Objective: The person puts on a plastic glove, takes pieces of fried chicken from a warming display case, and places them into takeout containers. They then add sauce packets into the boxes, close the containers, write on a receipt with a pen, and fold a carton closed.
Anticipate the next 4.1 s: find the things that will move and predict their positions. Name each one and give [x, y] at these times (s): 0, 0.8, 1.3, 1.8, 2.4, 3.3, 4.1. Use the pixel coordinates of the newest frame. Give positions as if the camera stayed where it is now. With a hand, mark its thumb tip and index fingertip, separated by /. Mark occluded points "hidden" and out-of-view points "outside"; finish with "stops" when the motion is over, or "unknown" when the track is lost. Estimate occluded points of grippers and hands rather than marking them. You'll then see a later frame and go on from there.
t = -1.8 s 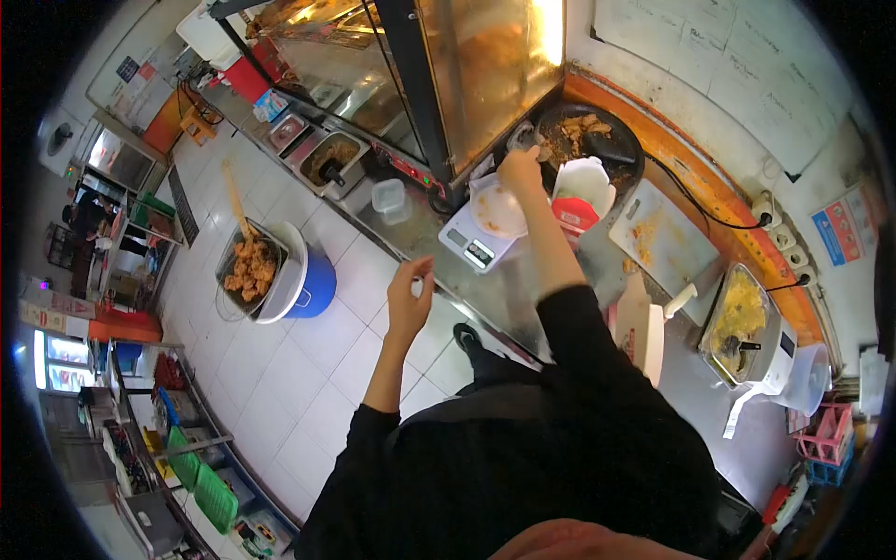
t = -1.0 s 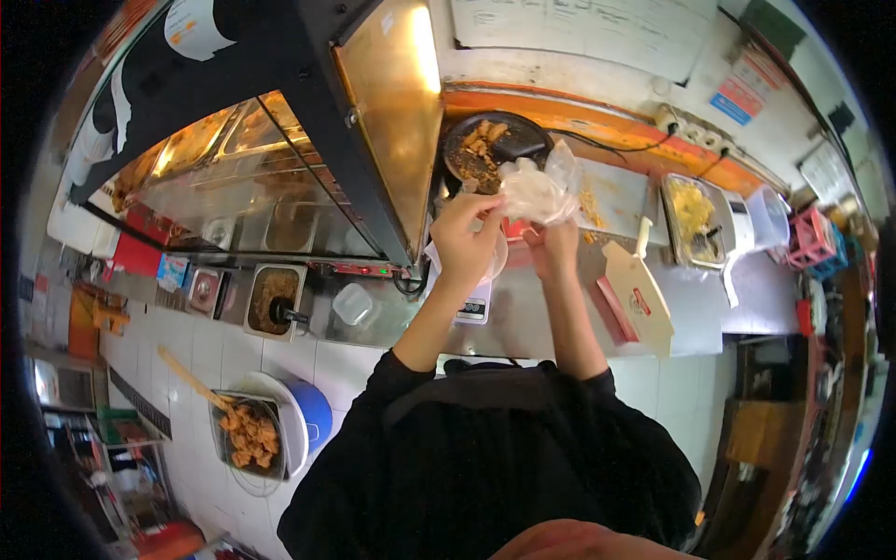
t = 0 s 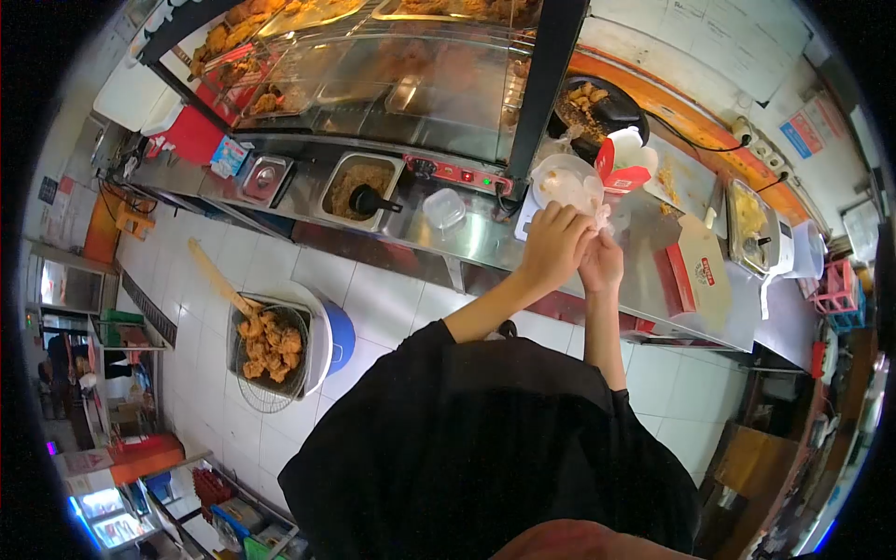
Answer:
clear plastic glove: [594, 213] [599, 196] [598, 208] [610, 223] [625, 216] hidden hidden
sliding glass door: [427, 77] [427, 77] [427, 77] [427, 77] [427, 77] [391, 66] [360, 48]
left hand: [595, 238]/[591, 230] [604, 235]/[602, 229] [601, 236]/[596, 231] [600, 258]/[597, 253] [612, 258]/[611, 248] [298, 35]/[256, 38] [382, 21]/outside
right hand: [608, 226]/[593, 208] [619, 206]/[598, 187] [617, 214]/[588, 197] [636, 223]/[596, 203] [657, 200]/[628, 170] [576, 197]/[543, 178] [593, 213]/[564, 193]

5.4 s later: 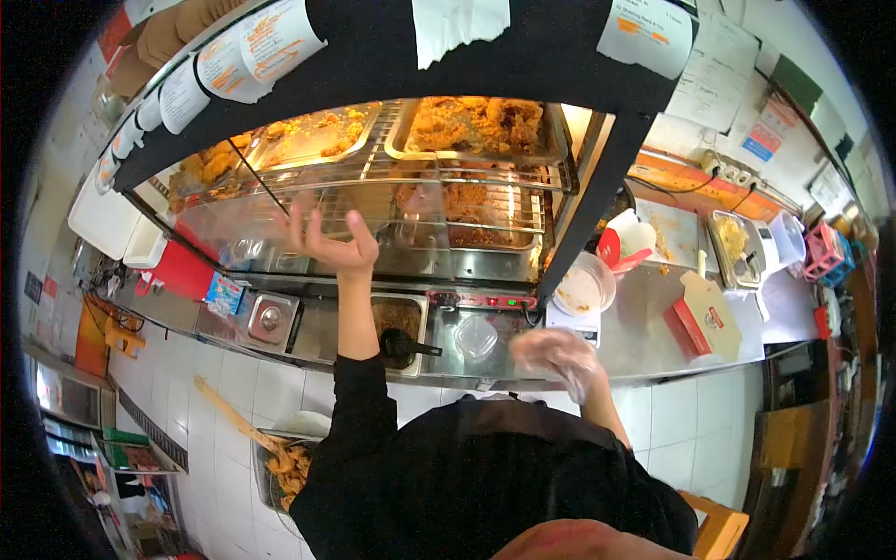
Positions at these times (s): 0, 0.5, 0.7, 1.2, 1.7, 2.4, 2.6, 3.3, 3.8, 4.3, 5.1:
red and white takeout box: [701, 319] [701, 319] [701, 319] [701, 319] [701, 319] [701, 319] [706, 317] [691, 331] [691, 317] [676, 315] [676, 315]
sliding glass door: [343, 203] [310, 223] [282, 212] stops
pair of fried chicken pieces: hidden hidden hidden [469, 198] [484, 200] [797, 319] [766, 313] [698, 321] stops
left hand: [350, 212]/[311, 207] [347, 263]/[300, 265] [325, 275]/[283, 279] [397, 268]/[366, 253] [412, 260]/[385, 247] [730, 340]/[752, 320] [715, 319]/[720, 317] [701, 309]/[704, 311] [674, 315]/[684, 308] [499, 363]/[505, 353] [452, 351]/[456, 345]
right hand: [554, 356]/[529, 341] [400, 234]/[405, 209] [459, 191]/[464, 180] [462, 200]/[474, 174] [468, 227]/[468, 178] [807, 328]/[800, 324] [775, 318]/[767, 314] [699, 340]/[698, 317] [708, 307]/[712, 296] [404, 207]/[411, 160] [404, 198]/[410, 163]

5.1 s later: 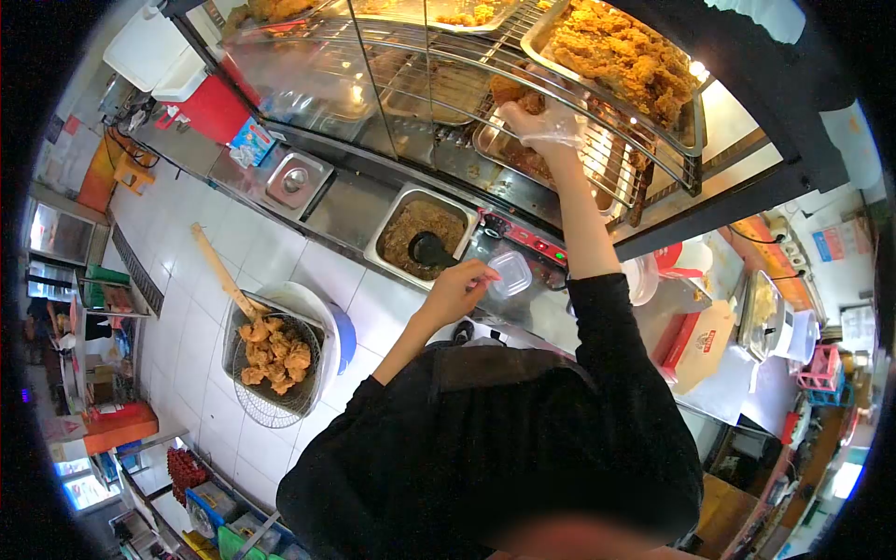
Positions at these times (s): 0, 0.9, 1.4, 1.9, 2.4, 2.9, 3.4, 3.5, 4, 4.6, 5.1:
red and white takeout box: [696, 346] [722, 363] [715, 355] [711, 348] [724, 352] [717, 345] [715, 349] [715, 349] [711, 351] [706, 339] [706, 339]
fried chicken piece: [518, 98] [733, 415] [728, 390] [723, 361] [738, 345] [717, 338] stops
fried chicken piece with dark patch: hidden [745, 399] [729, 348] [730, 338] [740, 343] hidden hidden hidden [737, 346] [554, 226] [539, 105]
left hand: [489, 284]/[497, 279] [709, 378]/[717, 382] [711, 349]/[714, 354] [707, 332]/[710, 338] [721, 344]/[735, 338] [704, 336]/[721, 323] [700, 336]/[717, 321] [701, 337]/[719, 321] [699, 338]/[717, 321] [573, 351]/[576, 322] [461, 347]/[460, 317]
right hand: [508, 104]/[529, 72] [736, 417]/[747, 399] [723, 387]/[726, 368] [718, 363]/[718, 345] [745, 344]/[738, 331] [688, 341]/[690, 335] [664, 337]/[665, 330] [680, 341]/[678, 334] [747, 356]/[748, 338] [590, 235]/[575, 218] [519, 143]/[541, 110]

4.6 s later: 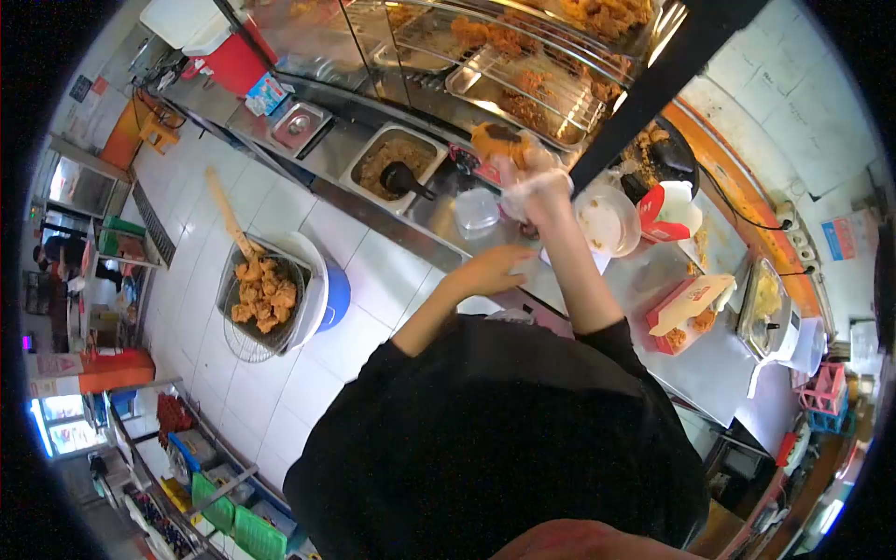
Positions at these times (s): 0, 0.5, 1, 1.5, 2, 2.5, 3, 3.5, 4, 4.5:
red and white takeout box: [686, 314] [686, 314] [686, 314] [686, 314] [686, 314] [686, 314] [711, 319] [708, 317] [720, 321] [826, 431]
fried chicken piece: [703, 321] [703, 321] [703, 321] [703, 321] [703, 321] [703, 321] [703, 321] [697, 313] [736, 371] [758, 471]
fried chicken piece with dark patch: [504, 144] [488, 37] [469, 20] [464, 28] [464, 28] hidden hidden hidden hidden hidden
large fried chicken piece: hidden hidden hidden hidden [513, 54] [634, 277] [717, 328] [693, 312] [693, 312] hidden
left hand: [528, 283]/[535, 255] [412, 265]/[416, 237] [407, 263]/[412, 236] [398, 262]/[401, 235] [408, 258]/[412, 233] [521, 295]/[521, 294] [698, 306]/[725, 284] [701, 285]/[719, 278] [714, 287]/[730, 283] [844, 446]/[846, 434]
right hand: [538, 149]/[525, 136] [467, 67]/[490, 41] [437, 39]/[476, 37] [499, 13]/[511, 6] [509, 61]/[521, 73] [645, 318]/[644, 258] [709, 339]/[726, 320] [698, 326]/[708, 303] [751, 377]/[742, 354] [762, 480]/[770, 465]

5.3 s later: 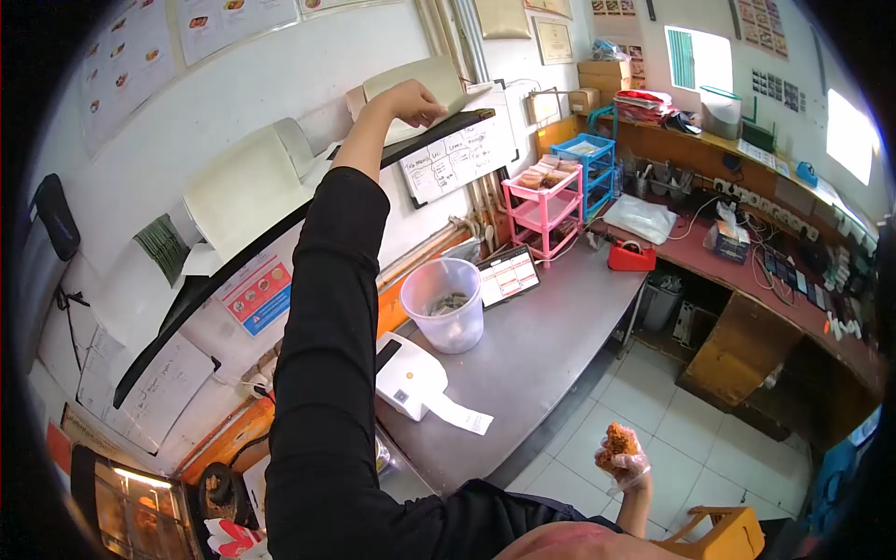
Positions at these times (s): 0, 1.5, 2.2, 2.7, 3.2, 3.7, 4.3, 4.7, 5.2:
red and white takeout box: [413, 91] [418, 90] [377, 79] [390, 96] hidden hidden [358, 553] [347, 536] [347, 536]
fried chicken piece: [616, 445] [595, 436] [591, 432] [559, 414] hidden hidden [351, 555] [360, 523] [360, 523]
left hand: [446, 109]/[436, 116] [437, 111]/[434, 111] [377, 65]/[378, 59] [371, 75]/[369, 67] unknown
right hand: [616, 461]/[617, 431] [593, 446]/[593, 423] [584, 446]/[586, 422] [552, 430]/[553, 404] unknown

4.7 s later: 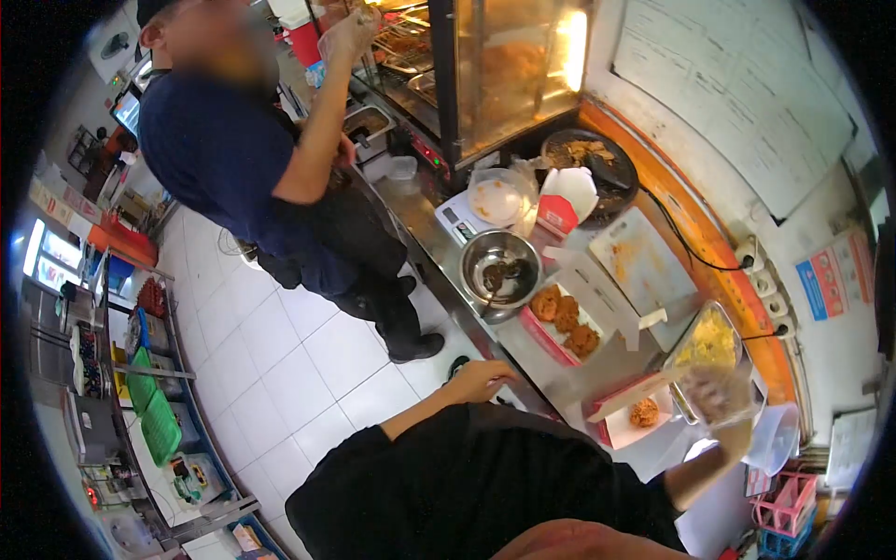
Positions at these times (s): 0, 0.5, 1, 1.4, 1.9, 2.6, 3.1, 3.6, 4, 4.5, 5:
red and white takeout box: [634, 410] [634, 410] [634, 410] [634, 410] [634, 410] [634, 410] [634, 410] [634, 410] [634, 410] [654, 427] [642, 430]
large fried chicken piece: hidden hidden hidden hidden hidden [470, 57] [423, 53] [486, 190] [685, 453] [623, 412] [623, 412]
left hand: [513, 381]/[519, 375] [448, 380]/[451, 373] [426, 400]/[429, 390] [393, 381]/[389, 370] [342, 323]/[338, 320] [288, 265]/[284, 262] [376, 374]/[375, 368] [406, 368]/[409, 358] [586, 423]/[590, 392] [652, 413]/[673, 377] [736, 378]/[771, 366]
right hand: [688, 393]/[696, 382] [621, 238]/[619, 232] [486, 110]/[480, 102] [412, 72]/[418, 65] [454, 57]/[463, 51] [455, 56]/[463, 48] [409, 59]/[412, 42] [502, 240]/[500, 161] [666, 471]/[681, 436] [671, 446]/[680, 420] [719, 391]/[731, 365]

